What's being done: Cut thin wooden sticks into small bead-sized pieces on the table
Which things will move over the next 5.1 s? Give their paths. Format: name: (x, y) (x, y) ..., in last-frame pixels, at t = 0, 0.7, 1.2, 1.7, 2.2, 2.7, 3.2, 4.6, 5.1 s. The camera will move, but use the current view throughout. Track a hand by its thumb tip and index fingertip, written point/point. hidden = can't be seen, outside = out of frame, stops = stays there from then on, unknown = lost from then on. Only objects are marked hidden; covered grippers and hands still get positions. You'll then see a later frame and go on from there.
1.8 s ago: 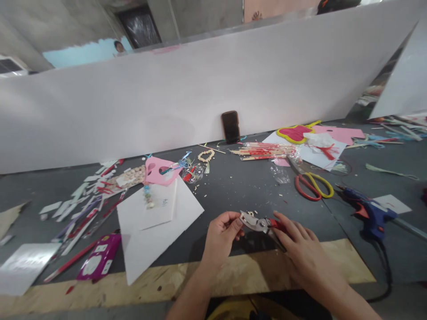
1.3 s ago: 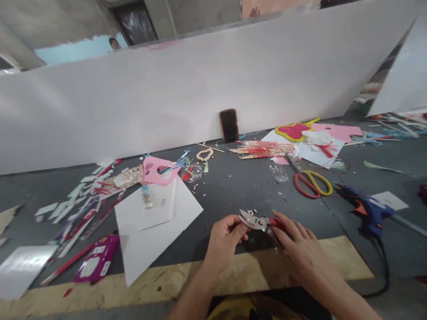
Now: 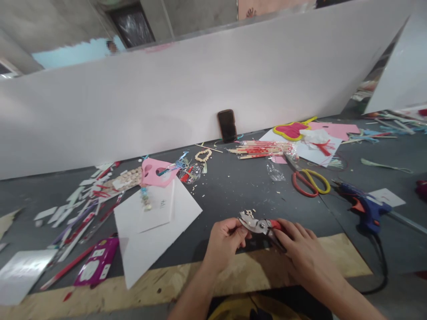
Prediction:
red-handled pruning shears: (264, 227) (264, 228) (268, 233) (268, 222) (285, 214) (285, 216) (265, 222) stops
short wooden stick piece: (242, 224) (244, 224) (243, 221) (243, 216) (243, 212) (243, 208) (242, 218) (242, 222) (243, 223)
left hand: (249, 224)/(252, 235) (248, 224)/(254, 235) (245, 219)/(250, 227) (246, 217)/(249, 220) (242, 214)/(244, 217) (240, 211)/(244, 209) (247, 219)/(252, 227) (247, 222)/(253, 231) (247, 223)/(254, 233)
right hand: (293, 246)/(270, 230) (288, 248)/(269, 233) (277, 248)/(263, 239) (293, 235)/(277, 228) (314, 238)/(295, 223) (310, 241)/(291, 222) (295, 246)/(272, 226) (289, 243)/(270, 227) (288, 245)/(270, 231)

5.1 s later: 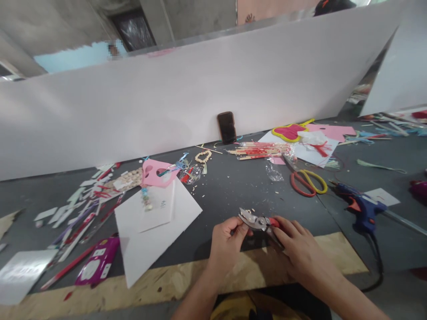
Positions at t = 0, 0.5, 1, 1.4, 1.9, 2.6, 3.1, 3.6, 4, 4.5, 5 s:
red-handled pruning shears: (263, 223) (263, 226) (264, 228) (267, 213) (266, 222) (282, 215) (266, 221) (263, 222) (263, 223) (264, 223) (268, 214)
short wooden stick piece: (242, 221) (243, 222) (243, 220) (230, 214) (235, 213) (241, 212) (242, 217) (241, 220) (241, 221) (243, 222) (242, 218)
left hand: (247, 222)/(254, 232) (246, 222)/(254, 226) (244, 221)/(252, 227) (231, 214)/(234, 216) (243, 218)/(246, 223) (239, 212)/(244, 214) (248, 218)/(252, 221) (250, 220)/(254, 221) (249, 222)/(254, 225) (249, 223)/(254, 222) (240, 219)/(243, 220)
right hand: (286, 244)/(269, 230) (280, 242)/(267, 233) (275, 245)/(262, 235) (287, 232)/(275, 224) (282, 235)/(271, 226) (309, 236)/(289, 222) (294, 244)/(272, 225) (291, 243)/(271, 229) (292, 242)/(270, 228) (290, 244)/(269, 228) (290, 235)/(275, 222)

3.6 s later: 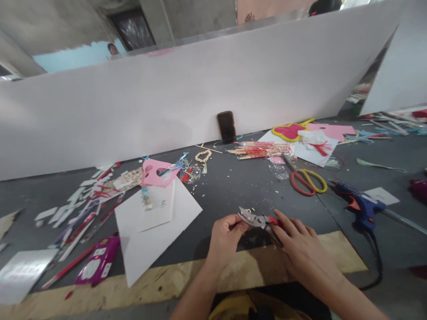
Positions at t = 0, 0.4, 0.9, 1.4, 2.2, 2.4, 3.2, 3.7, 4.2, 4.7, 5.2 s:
red-handled pruning shears: (263, 221) (263, 222) (263, 222) (267, 213) (269, 216) (265, 220) (264, 224) (263, 222) (262, 226) stops
left hand: (250, 219)/(254, 220) (248, 221)/(254, 224) (249, 222)/(253, 221) (240, 218)/(243, 219) (244, 217)/(243, 216) (248, 218)/(248, 220) (252, 225)/(256, 225) (252, 224)/(254, 224) (246, 224)/(253, 225) (246, 223)/(253, 226) (247, 222)/(252, 232)
right hand: (291, 242)/(271, 228) (291, 241)/(270, 227) (289, 243)/(269, 227) (290, 234)/(275, 221) (295, 238)/(276, 221) (293, 241)/(273, 225) (297, 250)/(272, 230) (284, 241)/(270, 230) (286, 246)/(269, 232) (287, 246)/(268, 233) (293, 249)/(267, 228)

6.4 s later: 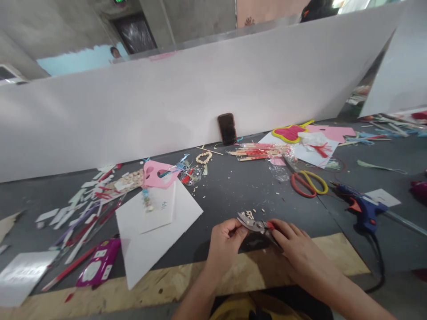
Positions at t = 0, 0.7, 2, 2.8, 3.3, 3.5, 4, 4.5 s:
red-handled pruning shears: (262, 227) (270, 225) (320, 207) (345, 217) (334, 215) (280, 201) (244, 203) (242, 208)
short wooden stick piece: (241, 224) (242, 220) hidden hidden (230, 208) (229, 209) (219, 206) (219, 206)
left hand: (247, 225)/(253, 232) (241, 218)/(246, 223) (227, 212)/(235, 210) (274, 179)/(271, 176) (232, 208)/(231, 206) (229, 210)/(229, 205) (220, 206)/(214, 197) (224, 206)/(216, 193)
right hand: (277, 244)/(266, 235) (277, 239)/(268, 232) (309, 220)/(306, 216) (330, 220)/(325, 220) (315, 220)/(314, 217) (279, 215)/(277, 211) (259, 215)/(249, 207) (259, 217)/(248, 211)

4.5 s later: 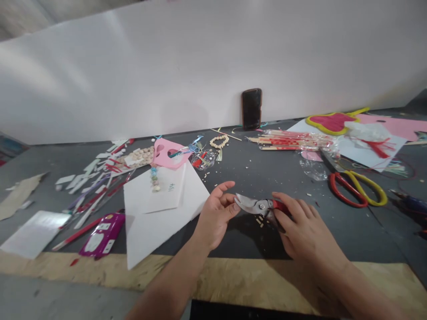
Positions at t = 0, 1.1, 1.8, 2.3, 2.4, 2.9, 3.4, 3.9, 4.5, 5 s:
red-handled pruning shears: (263, 207) (267, 204) (304, 188) (287, 188) (287, 188) (321, 185) (329, 226) (331, 229) (316, 231) (277, 225)
short wooden stick piece: (237, 201) (241, 203) (243, 201) (245, 200) (243, 199) (254, 211) hidden hidden (257, 217) (251, 219)
left hand: (245, 203)/(234, 184) (243, 204)/(235, 189) (259, 221)/(262, 224) (247, 203)/(245, 197) (244, 202)/(244, 196) (250, 211)/(254, 213) (245, 211)/(253, 213) (256, 217)/(257, 223) (257, 215)/(256, 212) (255, 216)/(252, 218)
right hand: (286, 222)/(271, 212) (291, 217)/(278, 210) (302, 200)/(296, 194) (292, 207)/(288, 196) (292, 206)/(288, 195) (321, 203)/(315, 194) (354, 257)/(339, 241) (341, 255)/(334, 242) (320, 255)/(314, 239) (300, 249)/(286, 233)

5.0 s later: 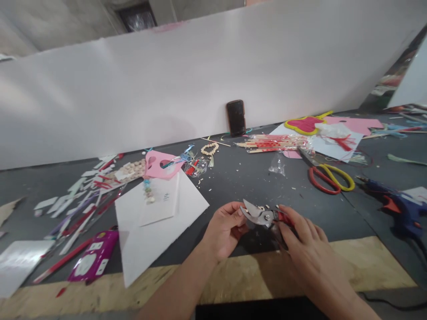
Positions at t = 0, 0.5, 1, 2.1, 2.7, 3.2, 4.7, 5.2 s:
red-handled pruning shears: (268, 218) (268, 218) (269, 219) (271, 219) (276, 215) (299, 205) (275, 223) (276, 223)
left hand: (246, 209)/(244, 213) (251, 213)/(248, 216) (252, 214)/(249, 217) (253, 214)/(252, 221) (250, 209)/(252, 216) (252, 218)/(254, 221) (255, 215)/(247, 207) (254, 215)/(247, 207)
right hand: (288, 236)/(276, 223) (288, 236)/(276, 224) (274, 237)/(278, 231) (276, 235)/(281, 231) (281, 230)/(281, 224) (298, 221)/(296, 214) (283, 240)/(282, 234) (290, 240)/(285, 233)

